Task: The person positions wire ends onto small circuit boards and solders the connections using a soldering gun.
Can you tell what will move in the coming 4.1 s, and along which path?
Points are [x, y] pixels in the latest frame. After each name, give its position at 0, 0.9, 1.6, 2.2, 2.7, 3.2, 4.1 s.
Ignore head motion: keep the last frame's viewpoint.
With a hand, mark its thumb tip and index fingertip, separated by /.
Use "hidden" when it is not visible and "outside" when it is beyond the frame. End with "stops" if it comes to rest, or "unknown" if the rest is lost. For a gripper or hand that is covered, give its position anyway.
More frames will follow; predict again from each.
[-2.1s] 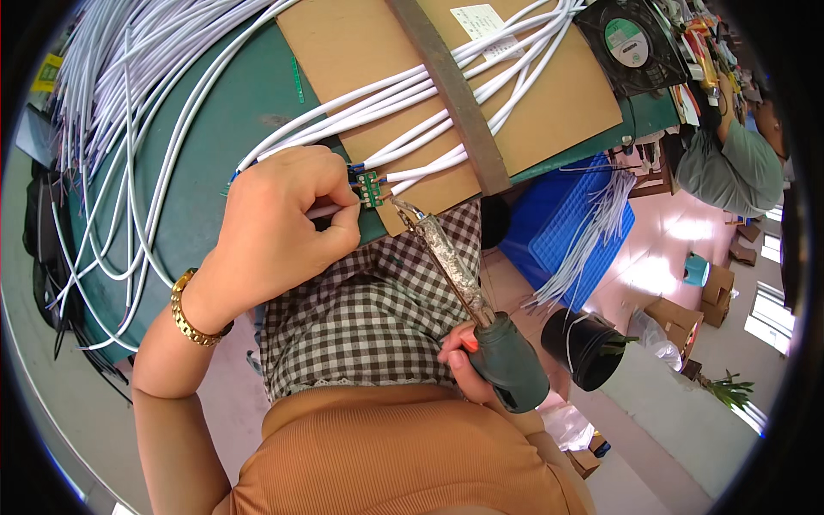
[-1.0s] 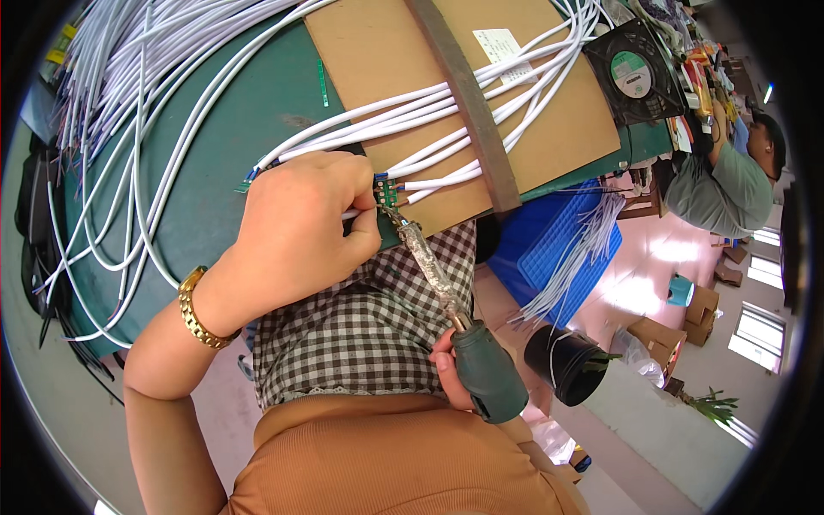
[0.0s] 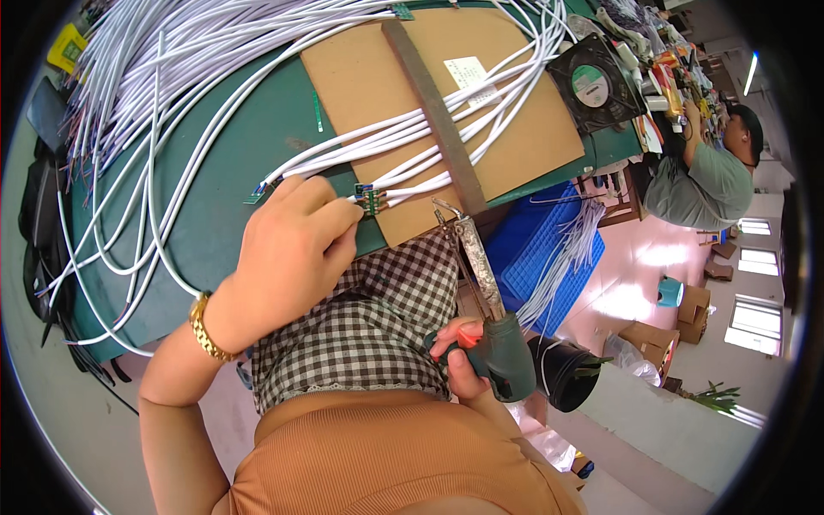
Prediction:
green soldering gun: [502, 337] [518, 331] [522, 327] [525, 325] [528, 326] [526, 334] [526, 318]
green circuit board with white cables: [369, 201] [422, 260] [436, 271] [447, 280] stops
narrow circuit board with white cables: [362, 189] [378, 211] [424, 237] [437, 268] stops
green circuit board with white cables: [255, 197] [255, 197] [255, 197] [266, 124] [286, 242] stops
left hand: [341, 232]/[347, 223] [360, 243]/[374, 225] [398, 277]/[427, 236] [259, 142]/[261, 115] [252, 182]/[283, 166] outside outside
right hand: [449, 357]/[464, 325] [469, 348]/[483, 319] [473, 343]/[488, 315] [477, 345]/[493, 313] [480, 345]/[498, 317] [483, 359]/[495, 325] [480, 335]/[493, 309]

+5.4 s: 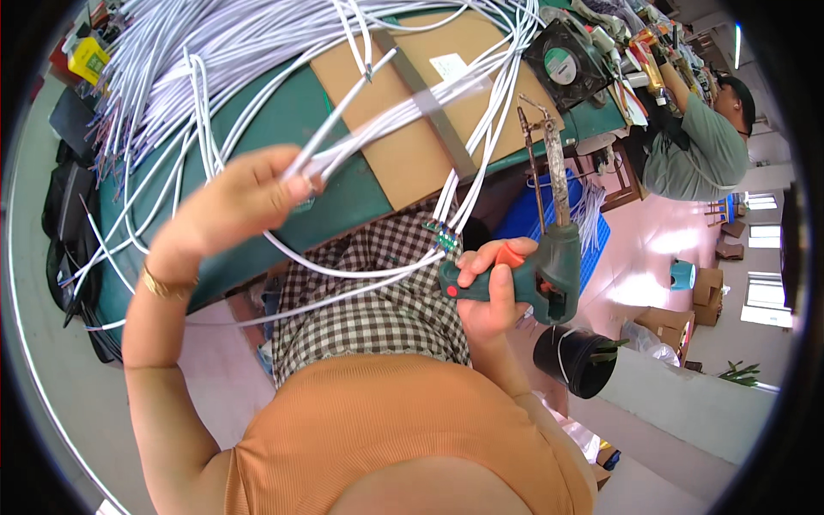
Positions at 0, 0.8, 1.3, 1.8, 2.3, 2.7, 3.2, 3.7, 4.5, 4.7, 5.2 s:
green soldering gun: [556, 251] [567, 280] [541, 274] [522, 269] [505, 257] [500, 258] [490, 268] [498, 287] [664, 237] hidden [549, 215]
pair of white cables: [219, 174] [275, 231] [270, 247] [270, 270] [265, 269] [263, 274] [260, 272] [253, 271] [191, 288] [189, 289] [196, 292]
left hand: [315, 178]/[320, 188] [373, 281]/[359, 271] [345, 294]/[337, 282] [393, 280]/[386, 279] [385, 290]/[386, 292] [407, 286]/[400, 282] [397, 286]/[387, 289] [395, 296]/[385, 302] [298, 232]/[291, 234] [295, 230]/[291, 232] [305, 229]/[299, 231]
right hand: [500, 269]/[514, 238] [512, 265]/[540, 248] [460, 283]/[506, 244] [439, 282]/[486, 237] [427, 284]/[428, 269] [430, 277]/[428, 266] [414, 290]/[446, 247] [415, 292]/[436, 270] [616, 247]/[634, 221] unknown

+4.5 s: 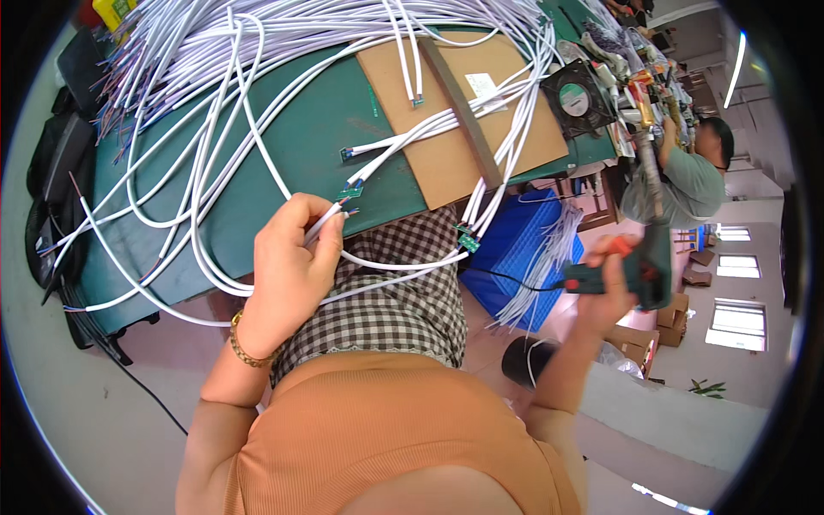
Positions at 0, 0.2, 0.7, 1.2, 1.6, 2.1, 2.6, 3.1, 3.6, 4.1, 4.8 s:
green soldering gun: [651, 251] [770, 246] [572, 226] [463, 199] [467, 213] [509, 184] [577, 179] [493, 161] [530, 142] [502, 163] [538, 256]
green circuit board with white cables: [352, 191] [352, 191] [352, 191] [352, 191] [352, 191] [352, 191] [369, 186] [384, 183] [397, 180] [398, 183] [408, 174]
narrow circuit board with white cables: [346, 154] [346, 154] [346, 154] [346, 154] [346, 154] [346, 154] [346, 154] [346, 154] [389, 148] [391, 142] hidden
pair of white cables: [209, 268] [203, 270] [208, 273] [229, 267] [246, 258] [229, 260] [224, 255] [204, 231] [233, 199] [231, 210] [226, 174]
left hand: [338, 219]/[329, 220] [331, 216]/[326, 218] [339, 217]/[331, 218] [345, 249]/[343, 254] [368, 252]/[351, 268] [359, 212]/[349, 203] [366, 212]/[366, 201] [358, 196]/[365, 169] [407, 166]/[404, 152] [399, 165]/[379, 155] [372, 179]/[364, 180]
right hand: [613, 257]/[627, 238] [751, 235]/[752, 220] [536, 261]/[532, 218] [383, 252]/[406, 201] [379, 252]/[411, 207] [455, 207]/[465, 178] [518, 206]/[544, 180] [474, 178]/[501, 163] [493, 161]/[540, 153] [478, 180]/[526, 155] [492, 264]/[502, 241]

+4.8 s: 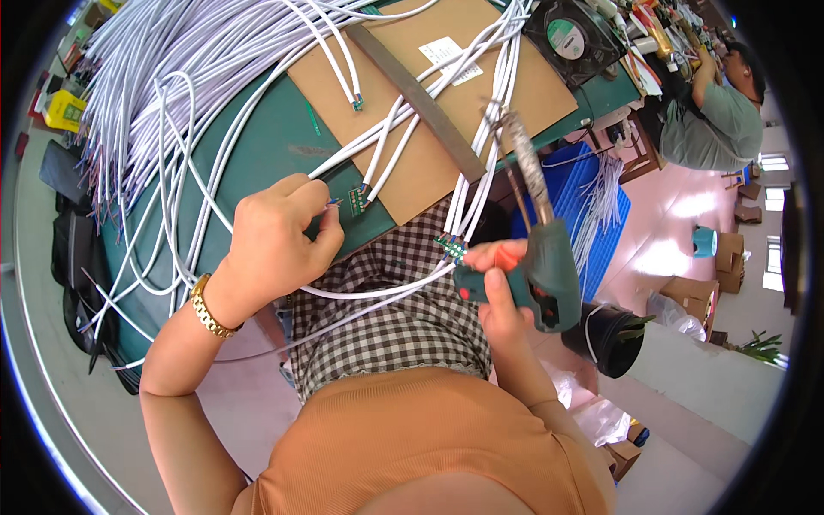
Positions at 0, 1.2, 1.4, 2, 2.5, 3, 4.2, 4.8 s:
green soldering gun: [548, 255] [484, 299] [488, 302] [494, 291] [481, 295] [465, 290] [484, 276] [476, 271]
pair of white cables: [176, 257] [177, 244] [176, 245] [185, 241] [175, 242] [172, 243] [176, 264] [177, 269]
left hand: [326, 209]/[313, 214] [326, 194]/[327, 187] [325, 197]/[323, 190] [325, 211]/[327, 213] [320, 199]/[316, 196] [318, 204]/[317, 200] [321, 205]/[313, 205] unknown
right hand: [490, 273]/[501, 241] [439, 315]/[440, 292] [439, 319]/[439, 298] [447, 307]/[448, 298] [437, 320]/[432, 304] [435, 324]/[434, 298] [450, 314]/[447, 293] [448, 311]/[442, 303]

